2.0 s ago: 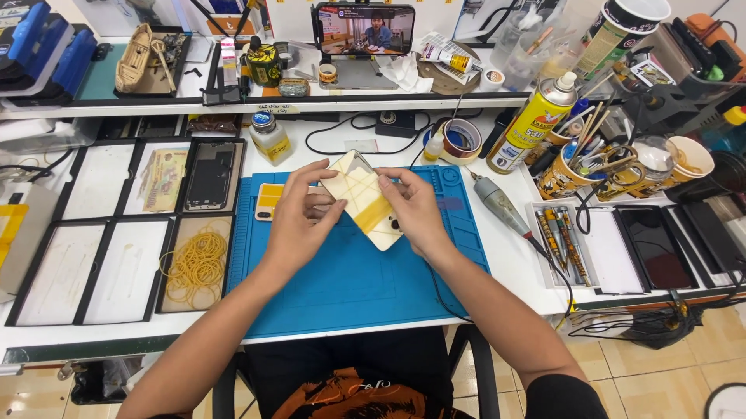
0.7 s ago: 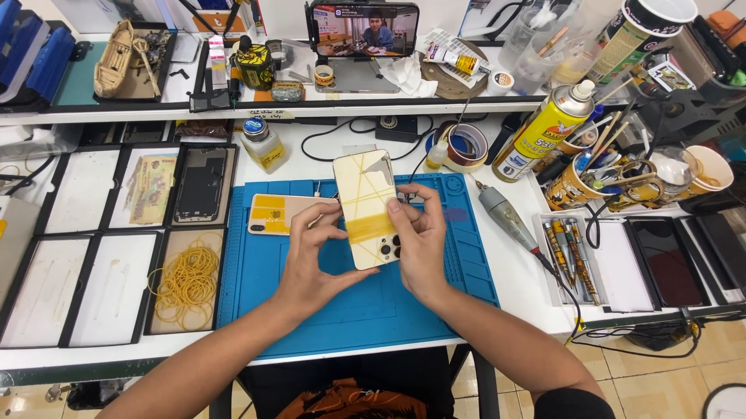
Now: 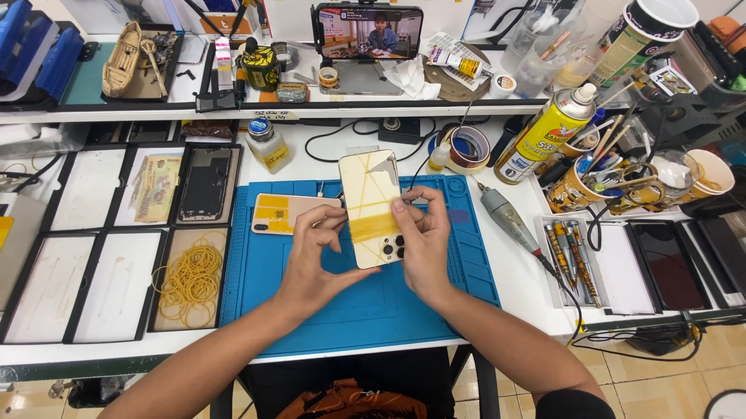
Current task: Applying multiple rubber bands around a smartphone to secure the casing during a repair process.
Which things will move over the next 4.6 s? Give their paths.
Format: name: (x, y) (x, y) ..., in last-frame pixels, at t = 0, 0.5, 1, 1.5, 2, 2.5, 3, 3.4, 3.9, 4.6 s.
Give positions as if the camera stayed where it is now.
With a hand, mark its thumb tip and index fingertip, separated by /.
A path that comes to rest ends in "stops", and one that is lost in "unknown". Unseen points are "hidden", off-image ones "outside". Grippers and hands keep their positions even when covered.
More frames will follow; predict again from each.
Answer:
gold smartphone with yellow-banded back: (373, 209) (372, 207) (369, 202) (371, 201) (372, 221) (370, 223) (367, 226) (366, 227) (356, 240) (352, 285)
yellow rubber band: hidden hidden hidden hidden hidden (174, 282) (183, 281) (178, 277) (191, 258) (343, 223)
left hand: (377, 267)/(339, 243) (373, 265)/(335, 244) (372, 259)/(332, 242) (372, 259)/(334, 240) (202, 284)/(188, 272) (163, 283)/(168, 281) (180, 282)/(177, 279) (173, 275)/(175, 275) (191, 256)/(189, 246) (348, 222)/(342, 199)
right hand: (400, 202)/(406, 197) (397, 203)/(405, 198) (389, 205)/(404, 198) (387, 206)/(405, 200) (381, 210)/(371, 201) (380, 210)/(372, 201) (376, 214)/(369, 204) (375, 216)/(368, 203) (364, 223)/(358, 195) (343, 257)/(341, 251)

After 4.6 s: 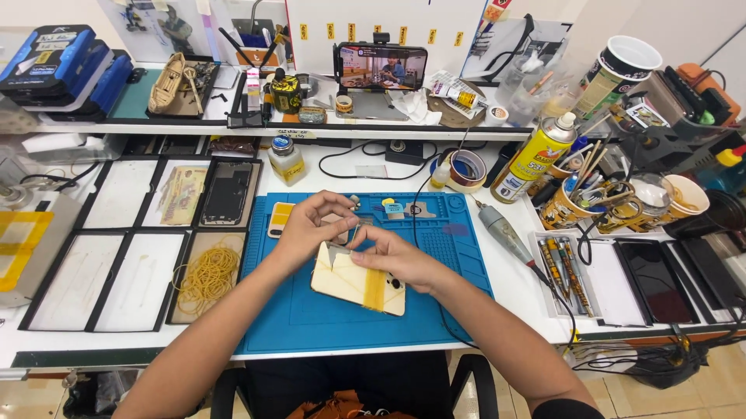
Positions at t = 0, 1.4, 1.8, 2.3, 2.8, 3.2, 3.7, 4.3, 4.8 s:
gold smartphone with yellow-banded back: (359, 280) (366, 279) (376, 244) (368, 215) (378, 206) stops
left hand: (357, 222)/(353, 203) (356, 212)/(358, 238) (355, 227)/(355, 223) (353, 222)/(333, 185) (377, 258)/(363, 204) (377, 257)/(352, 212) (382, 260)/(349, 217) (380, 262)/(345, 227) (382, 260)/(343, 226)
right hand: (352, 254)/(350, 250) (354, 258)/(358, 252) (374, 217)/(371, 209) (379, 213)/(387, 192) (390, 205)/(405, 187) (391, 205)/(403, 199) stops

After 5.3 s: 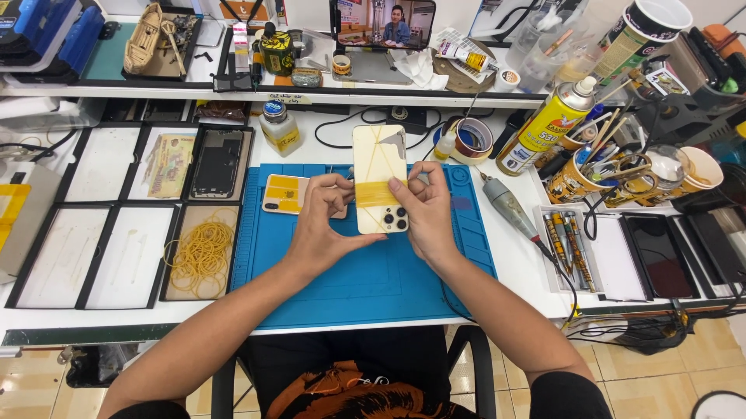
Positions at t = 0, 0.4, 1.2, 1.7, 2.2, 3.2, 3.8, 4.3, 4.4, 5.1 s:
gold smartphone with yellow-banded back: (381, 179) (377, 188) (375, 199) (373, 200) (369, 204) (358, 243) (395, 185) (365, 267) (369, 241) (370, 191)
yellow rubber band: hidden hidden hidden (213, 240) (192, 237) (355, 198) (373, 188) (352, 215) (354, 205) (360, 186)
left hand: (381, 236)/(342, 203) (250, 223)/(234, 220) (219, 238)/(214, 240) (211, 238)/(211, 240) (190, 229)/(190, 230) (360, 182)/(357, 173) (365, 199)/(358, 178) (352, 185)/(356, 224) (356, 188)/(366, 202) (358, 193)/(339, 151)
right hand: (394, 179)/(411, 177) (390, 184)/(385, 175) (385, 183)/(382, 183) (383, 186)/(381, 184) (379, 190)/(378, 189) (360, 219)/(352, 209) (412, 167)/(405, 169) (351, 247)/(347, 241) (362, 220)/(359, 215) (388, 183)/(387, 160)

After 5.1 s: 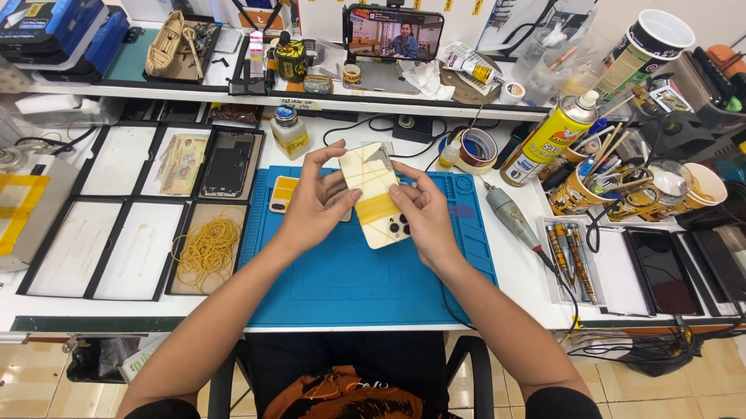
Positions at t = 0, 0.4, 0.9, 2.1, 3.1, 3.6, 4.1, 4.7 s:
gold smartphone with yellow-banded back: (375, 196) (394, 180) (391, 181) (394, 181) (391, 184) (389, 181) (389, 181) (395, 176)
left hand: (363, 196)/(347, 156) (395, 236)/(374, 170) (393, 238)/(367, 182) (393, 238)/(368, 194) (390, 240)/(357, 203) (390, 238)/(353, 206) (390, 238)/(352, 207) (383, 233)/(354, 197)
right hand: (393, 188)/(393, 167) (414, 176)/(415, 162) (409, 176)/(413, 164) (411, 176)/(420, 163) (412, 176)/(419, 171) (412, 176)/(419, 172) (413, 176)/(421, 177) (421, 172)/(425, 175)

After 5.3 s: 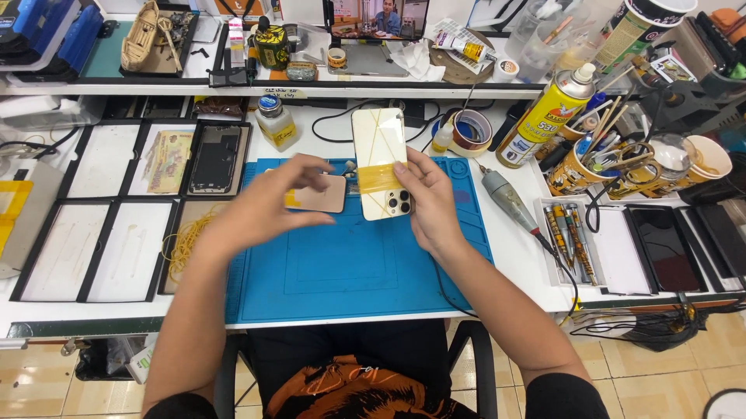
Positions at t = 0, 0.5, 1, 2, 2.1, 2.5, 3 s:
gold smartphone with yellow-banded back: (381, 164) (374, 180) (374, 181) (370, 185) (369, 186) (370, 184) (360, 207)
left hand: (327, 223)/(322, 178) (199, 265)/(195, 255) (193, 250)/(189, 249) unknown
right hand: (397, 166)/(401, 150) (388, 174)/(382, 163) (386, 175)/(380, 165) (381, 178)/(376, 169) (382, 179)/(376, 169) (386, 176)/(379, 167) (374, 186)/(368, 162)

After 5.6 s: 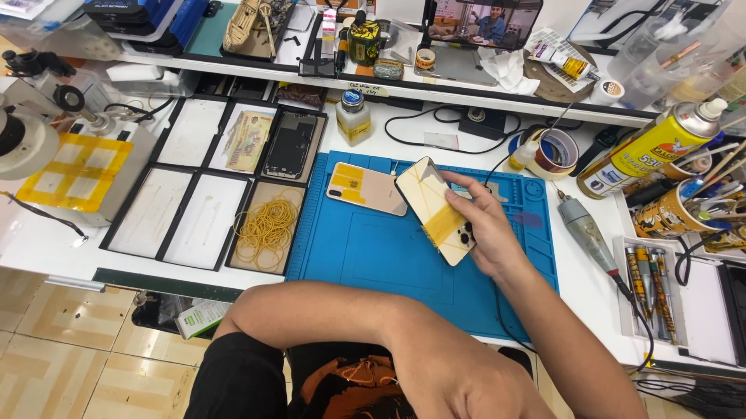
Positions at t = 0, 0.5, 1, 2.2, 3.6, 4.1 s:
gold smartphone with yellow-banded back: (435, 211) (435, 211) (435, 213) (441, 211) (478, 188) (480, 210)
yellow rubber band: hidden hidden hidden hidden (492, 202) (461, 202)
right hand: (448, 193)/(441, 176) (449, 196)/(443, 175) (450, 196)/(444, 176) (455, 193)/(446, 178) (493, 169)/(479, 164) (485, 183)/(470, 182)

